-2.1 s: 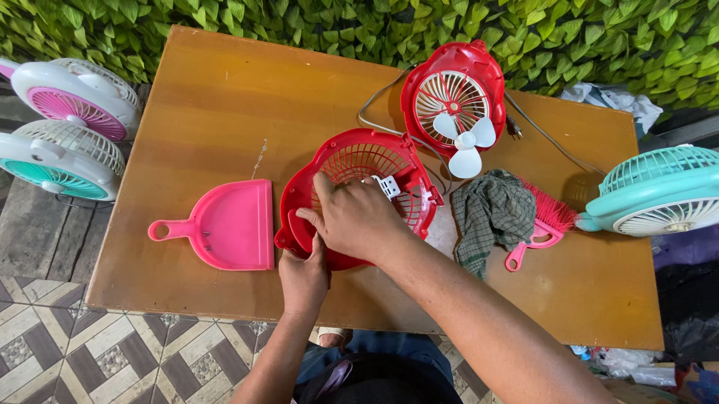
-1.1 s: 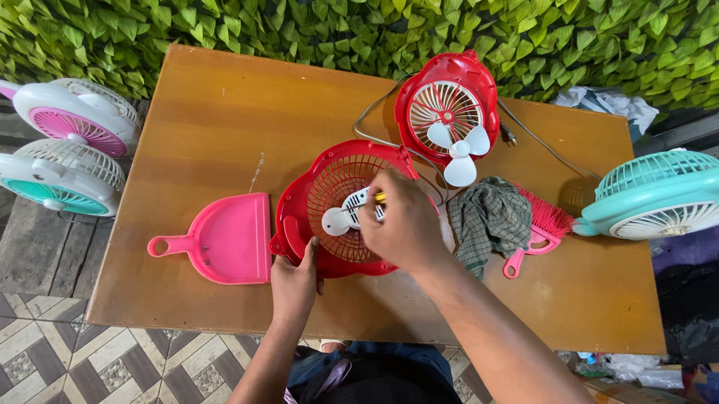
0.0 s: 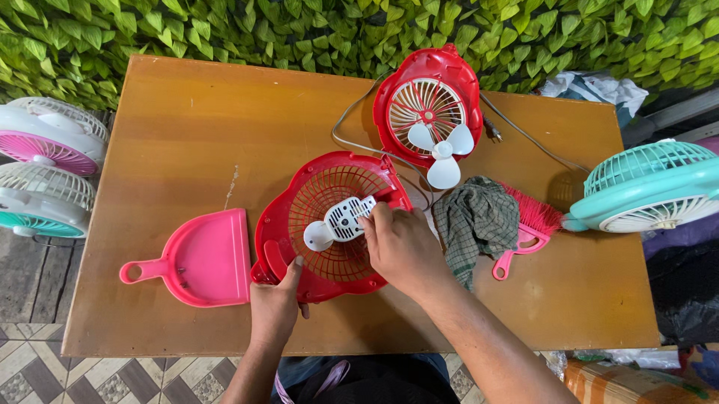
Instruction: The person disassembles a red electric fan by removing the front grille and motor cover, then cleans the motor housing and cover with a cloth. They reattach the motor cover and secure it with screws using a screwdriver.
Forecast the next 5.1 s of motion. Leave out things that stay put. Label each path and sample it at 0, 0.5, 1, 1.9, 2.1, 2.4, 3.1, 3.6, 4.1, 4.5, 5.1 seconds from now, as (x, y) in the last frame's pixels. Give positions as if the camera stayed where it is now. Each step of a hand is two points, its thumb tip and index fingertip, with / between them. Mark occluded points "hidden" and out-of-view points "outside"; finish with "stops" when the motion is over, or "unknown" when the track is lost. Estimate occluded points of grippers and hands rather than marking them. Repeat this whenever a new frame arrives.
red fan rear housing with motor: (331, 227) (329, 226) (331, 227) (344, 234) (344, 233) (344, 232) (334, 226) stops
yellow-handled screwdriver: (366, 218) hidden hidden (404, 259) (397, 252) (391, 246) hidden hidden hidden hidden (382, 201)
left hand: (299, 260)/(295, 261) (298, 257)/(297, 263) (299, 258)/(299, 262) (308, 272)/(306, 277) (309, 271)/(306, 275) (310, 270)/(308, 274) (305, 262)/(302, 263) stops
right hand: (365, 224)/(375, 217) (357, 232)/(358, 217) (363, 234)/(378, 228) (396, 262)/(401, 253) (392, 258)/(399, 250) (387, 254)/(395, 250) (376, 234)/(379, 219) (372, 225)/(379, 216) (364, 230)/(378, 218) (370, 227)/(364, 202) (377, 206)/(381, 195)

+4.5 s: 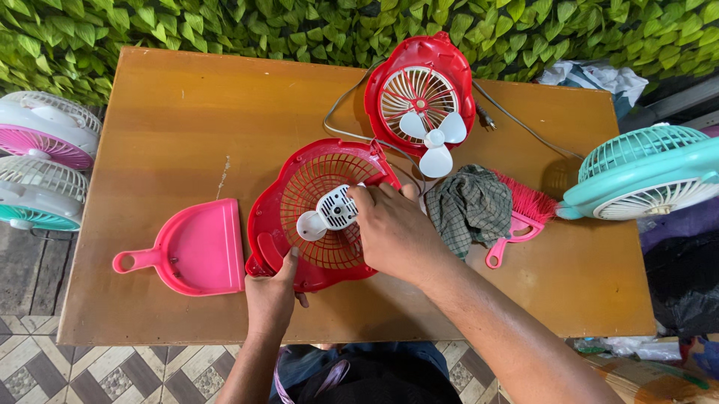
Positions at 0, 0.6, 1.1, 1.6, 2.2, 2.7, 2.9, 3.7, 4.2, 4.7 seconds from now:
yellow-handled screwdriver: hidden (370, 189) (355, 191) (362, 192) (354, 188) hidden hidden hidden hidden hidden
right hand: (357, 216)/(350, 190) (365, 194)/(368, 182) (351, 197)/(354, 187) (358, 198)/(361, 188) (346, 196)/(358, 187) (333, 182)/(338, 173) (330, 185)/(336, 174) (321, 191)/(338, 168) (339, 193)/(330, 161) (337, 186)/(319, 148)

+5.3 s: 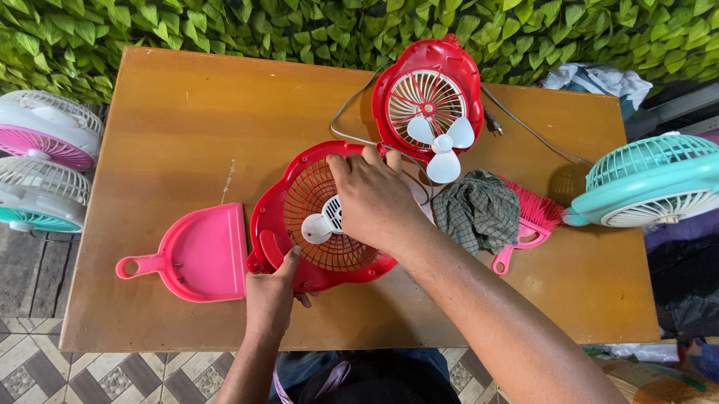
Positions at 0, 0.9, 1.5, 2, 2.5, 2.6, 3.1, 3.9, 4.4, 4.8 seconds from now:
red fan rear housing with motor: (329, 215) (330, 217) (316, 206) (331, 206) (331, 208) (331, 206) (322, 189) (323, 148) stops
white slotted motor cover: (331, 217) (331, 217) (336, 205) (353, 200) (352, 200) (352, 193) (332, 207) (367, 256) (357, 251) (357, 251)
yellow-handled screwdriver: hidden hidden (420, 242) (439, 232) stops
left hand: (297, 248)/(296, 250) (296, 247)/(294, 251) (338, 238)/(299, 181) (352, 227)/(333, 186) (355, 222)/(331, 183) (358, 220)/(332, 177) (342, 237)/(296, 190) (369, 278)/(346, 240) (345, 293)/(311, 251) (342, 290)/(319, 252)
right hand: (345, 190)/(334, 154) (362, 199)/(357, 173) (417, 272)/(435, 249) (390, 233)/(385, 246) (386, 225)/(386, 244) (387, 224)/(387, 242) (381, 199)/(376, 220) (426, 224)/(415, 218) (415, 268)/(414, 247) (374, 271)/(361, 224)

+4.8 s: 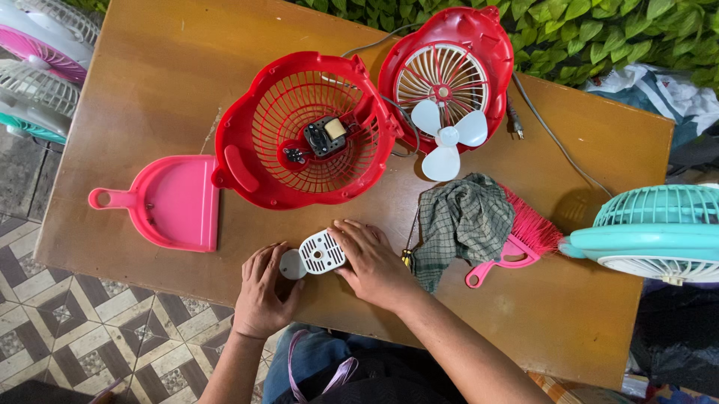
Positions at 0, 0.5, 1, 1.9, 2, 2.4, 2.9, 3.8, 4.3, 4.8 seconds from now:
white slotted motor cover: (319, 254) (324, 251) (328, 241) (334, 250) (338, 249) (387, 233) (395, 205) (405, 222) stops
long metal screw: hidden hidden hidden hidden hidden (315, 251) (315, 251) (321, 277) hidden hidden
left hand: (300, 284)/(284, 243) (293, 279)/(287, 251) (289, 258)/(286, 246) (285, 267)/(293, 259) (279, 266)/(293, 260) (277, 268)/(289, 262) (243, 257)/(252, 256) (326, 266)/(328, 265) (317, 268)/(323, 276) (285, 276)/(291, 300)
right hand: (334, 275)/(330, 226) (333, 271)/(338, 228) (342, 223)/(359, 217) (360, 241)/(355, 230) (364, 239)/(358, 230) (420, 237)/(416, 230) (417, 224)/(433, 214) (339, 273)/(342, 264) (331, 262)/(334, 254) (319, 212)/(328, 203)

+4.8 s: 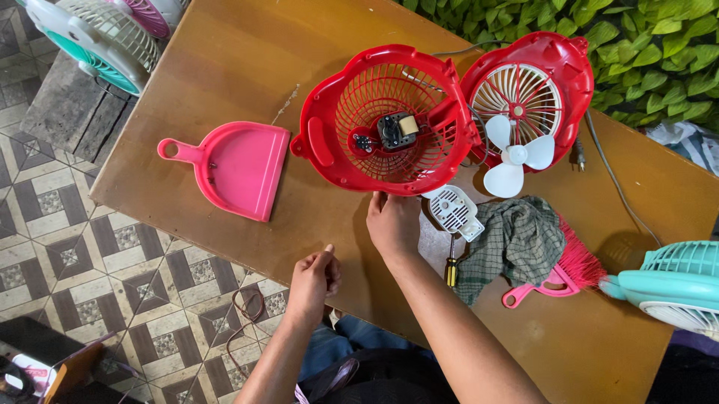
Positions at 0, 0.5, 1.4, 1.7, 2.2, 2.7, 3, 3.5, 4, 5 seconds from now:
white slotted motor cover: (452, 209) (452, 209) (452, 209) (452, 209) (452, 209) (452, 209) (452, 209) (452, 209) (452, 209) (437, 208)
pink dustpan: (238, 168) (238, 168) (238, 168) (238, 168) (238, 168) (244, 185) (238, 184) (228, 191) (227, 183) (220, 148)
long metal screw: (366, 207) (354, 205) (323, 214) (325, 216) (324, 213) (303, 206) (223, 183) hidden hidden hidden
left hand: (328, 246)/(330, 271) (246, 213)/(241, 218) (243, 180)/(250, 160) (240, 183)/(248, 152) (171, 198)/(154, 179) (193, 203)/(187, 190) (191, 208)/(181, 193) (183, 213)/(173, 196) (170, 194)/(165, 185) (289, 242)/(292, 229)
right hand: (375, 191)/(385, 185) (357, 215)/(365, 210) (330, 225)/(337, 218) (332, 224)/(338, 220) (330, 220)/(337, 220) (308, 210)/(318, 212) (232, 188)/(242, 185) (229, 163)/(238, 166) (302, 258)/(308, 247) (425, 234)/(443, 219)

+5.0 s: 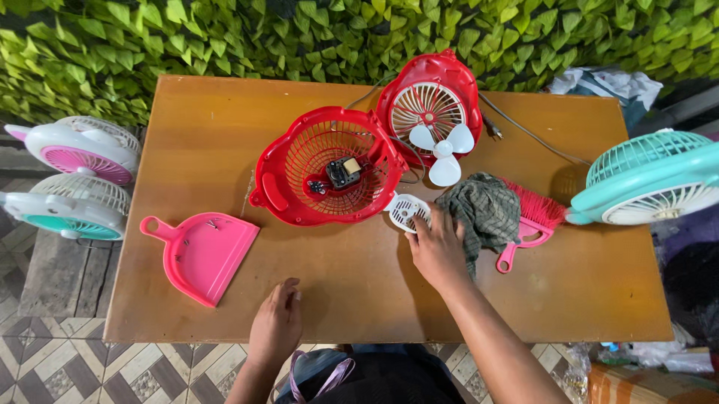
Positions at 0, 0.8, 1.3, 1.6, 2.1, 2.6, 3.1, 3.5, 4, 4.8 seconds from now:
white slotted motor cover: (410, 213) (367, 255) (367, 258) (363, 257) (360, 257) (359, 258) (356, 274) (357, 274) (357, 275) (337, 278)
green checked cloth: (482, 212) (482, 212) (477, 209) (471, 216) (454, 273) (405, 286) (386, 287) (380, 299) (377, 294) (350, 284)
left hand: (296, 295)/(295, 283) (349, 290)/(336, 261) (366, 286)/(337, 254) (364, 285)/(336, 254) (355, 284)/(334, 258) (362, 286)/(338, 246) (359, 296)/(342, 259) (361, 295)/(342, 258) (363, 295)/(343, 259) (339, 298)/(327, 261)
right hand: (407, 235)/(414, 216) (405, 262)/(409, 239) (484, 220)/(509, 191) (477, 214)/(492, 197) (471, 263)/(481, 241) (402, 291)/(416, 261) (389, 278)/(389, 251) (389, 298)/(388, 265) (385, 290)/(385, 260) (353, 297)/(351, 266)

